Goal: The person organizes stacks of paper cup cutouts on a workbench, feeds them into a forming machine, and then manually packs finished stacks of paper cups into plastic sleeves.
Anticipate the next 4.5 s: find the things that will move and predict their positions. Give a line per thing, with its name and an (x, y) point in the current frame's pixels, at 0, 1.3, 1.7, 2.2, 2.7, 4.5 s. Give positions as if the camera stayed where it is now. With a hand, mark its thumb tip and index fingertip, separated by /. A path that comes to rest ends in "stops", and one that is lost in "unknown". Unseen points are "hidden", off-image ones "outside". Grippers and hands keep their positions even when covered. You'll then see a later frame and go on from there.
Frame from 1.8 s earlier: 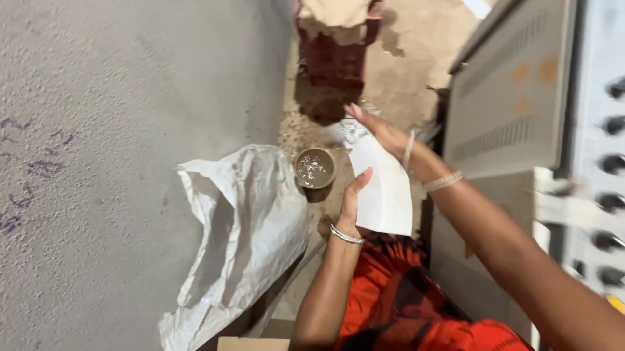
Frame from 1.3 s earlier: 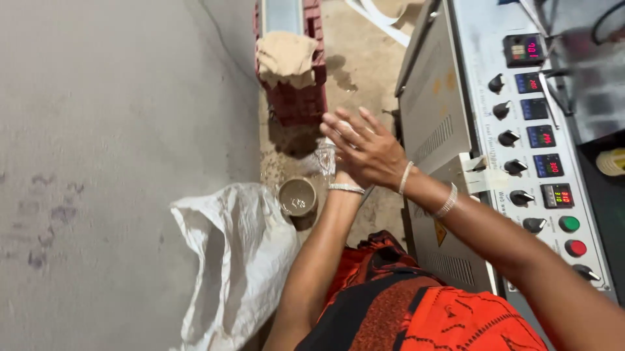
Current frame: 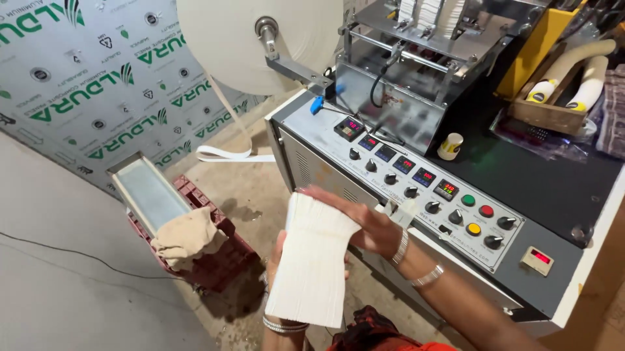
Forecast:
stack of white paper cup cutouts: (312, 261) (367, 227) (393, 172) (426, 192) (421, 205) outside
left hand: (282, 232)/(335, 227) (351, 188)/(380, 187) (371, 156)/(399, 165) (413, 161)/(433, 177) (427, 186)/(430, 202) outside
right hand: (372, 204)/(311, 194) (345, 187)/(324, 148) (391, 234)/(356, 205) (457, 122)/(453, 105) (467, 201)/(450, 206) outside

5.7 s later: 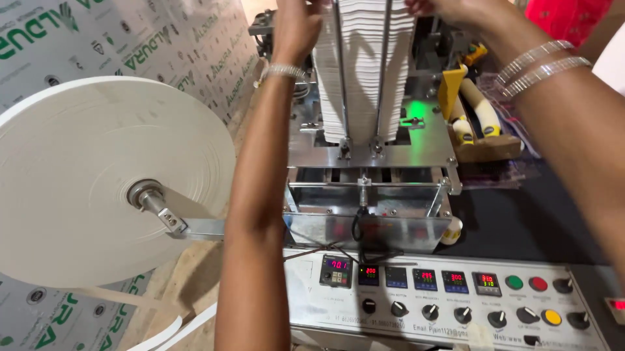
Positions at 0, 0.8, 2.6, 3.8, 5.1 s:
left hand: (311, 22)/(315, 5) outside (517, 269)/(508, 265) (548, 150)/(518, 142) (521, 149)/(486, 136)
right hand: outside/(411, 8) outside outside (450, 117)/(441, 115) (524, 3)/(523, 4)

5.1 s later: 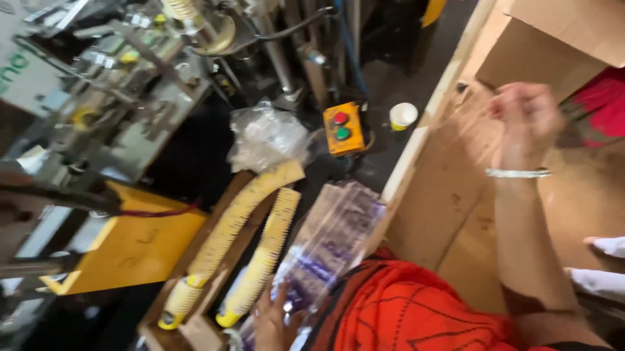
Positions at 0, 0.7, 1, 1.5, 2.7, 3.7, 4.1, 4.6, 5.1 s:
long stack of yellow paper cups: (227, 232) (227, 232) (227, 232) (227, 232) (227, 232) (227, 232) (227, 232) (227, 232) (211, 265)
long stack of yellow paper cups: (262, 258) (262, 258) (262, 258) (262, 258) (283, 242) (275, 246) stops
clear plastic sleeve with purple print: hidden hidden (341, 247) (319, 276) (300, 274) (299, 287) (296, 289) (288, 285) (294, 278)
left hand: (305, 321)/(279, 281) (318, 319)/(282, 274) (326, 313)/(290, 275) (334, 336)/(324, 302) (249, 315)/(227, 293) (261, 311)/(256, 314) (266, 306)/(256, 294) (252, 338)/(241, 330) (253, 245)/(235, 220)
right hand: (487, 101)/(487, 102) (386, 221)/(389, 219) (371, 226)/(368, 202) (343, 198)/(336, 183) (311, 198)/(304, 179) (302, 269)/(300, 259) (290, 279)/(282, 262) (293, 229)/(282, 214) (262, 222)/(239, 205)

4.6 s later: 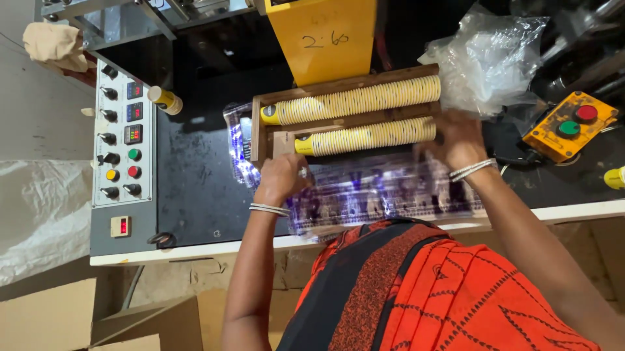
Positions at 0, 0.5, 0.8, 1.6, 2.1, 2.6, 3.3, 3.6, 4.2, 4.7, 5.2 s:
long stack of yellow paper cups: (352, 100) (335, 104) (324, 105) (325, 102) (333, 103) (333, 103) (333, 103) (333, 103) (333, 103) (325, 108) (352, 104)
long stack of yellow paper cups: (366, 137) (366, 137) (366, 137) (366, 137) (384, 134) (395, 143) stops
short stack of yellow paper cups: hidden hidden (425, 93) (437, 96) (450, 127) hidden hidden hidden hidden hidden hidden
clear plastic sleeve with purple print: (366, 180) (380, 183) (380, 183) (380, 183) (397, 177) (397, 170) (397, 162) (366, 156) (381, 146) (333, 162) (353, 146)
left hand: (312, 185)/(308, 171) (372, 124)/(388, 90) (361, 121)/(380, 94) (359, 115)/(380, 85) (388, 164)/(388, 150) (384, 152)/(384, 150) (415, 143)/(411, 135) (415, 162)/(412, 158) (369, 148)/(371, 149) (283, 133)/(282, 137) (306, 106)/(304, 109)
right hand: (420, 150)/(427, 129) (397, 115)/(400, 81) (422, 113)/(429, 83) (441, 111)/(446, 88) (447, 139)/(455, 110) (429, 159)/(427, 146) (416, 157)/(426, 155) (422, 165)/(431, 144) (428, 138)/(428, 136) (402, 106)/(396, 94) (384, 113)/(397, 86)

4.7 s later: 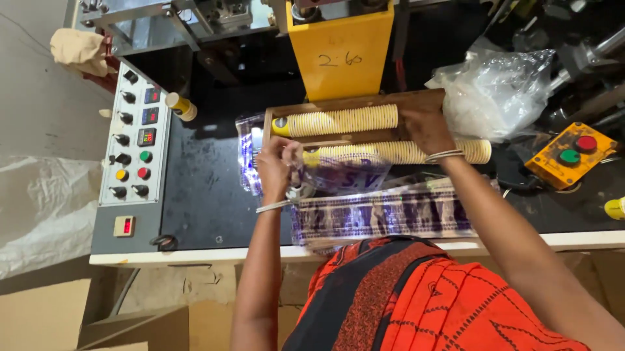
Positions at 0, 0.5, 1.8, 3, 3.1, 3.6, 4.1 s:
long stack of yellow paper cups: (335, 121) (361, 118) (376, 193) (291, 173) (258, 184) (352, 215) (375, 234)
clear plastic sleeve with purple print: (342, 171) (361, 158) (332, 118) (292, 172) (261, 195) (347, 223) (370, 238)
left hand: (295, 142)/(293, 146) (317, 119)/(314, 122) (327, 91)/(318, 87) (445, 250)/(435, 241) (363, 211)/(350, 187) (277, 170)/(295, 162) (333, 209)/(328, 205)
right hand: (408, 122)/(403, 110) (391, 128)/(404, 103) (367, 152)/(347, 131) (408, 218)/(386, 192) (421, 211)/(396, 183) (413, 151)/(404, 143) (382, 174)/(383, 165)

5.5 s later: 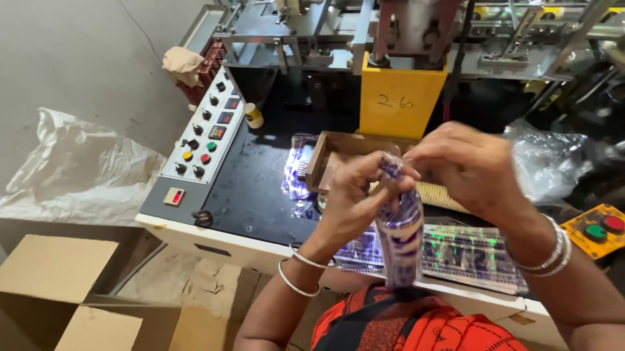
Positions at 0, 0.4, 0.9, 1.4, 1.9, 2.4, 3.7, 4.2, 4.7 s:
long stack of yellow paper cups: (400, 234) (425, 195) (440, 194) (466, 237) (440, 223) (463, 270) hidden hidden (241, 191)
clear plastic sleeve with purple print: (400, 226) (426, 191) (435, 192) (464, 233) (439, 224) (465, 265) hidden hidden (241, 191)
left hand: (411, 188)/(415, 180) (423, 185)/(422, 179) (423, 184)/(408, 170) (436, 187)/(437, 180) (366, 182)/(363, 165) (420, 308)/(434, 255) unknown
right hand: (414, 168)/(412, 160) (431, 181)/(432, 168) (422, 222)/(447, 164) (476, 212)/(485, 187) (558, 258)/(540, 269) (517, 301)/(546, 230) (588, 12)/outside outside (534, 59)/(579, 40)

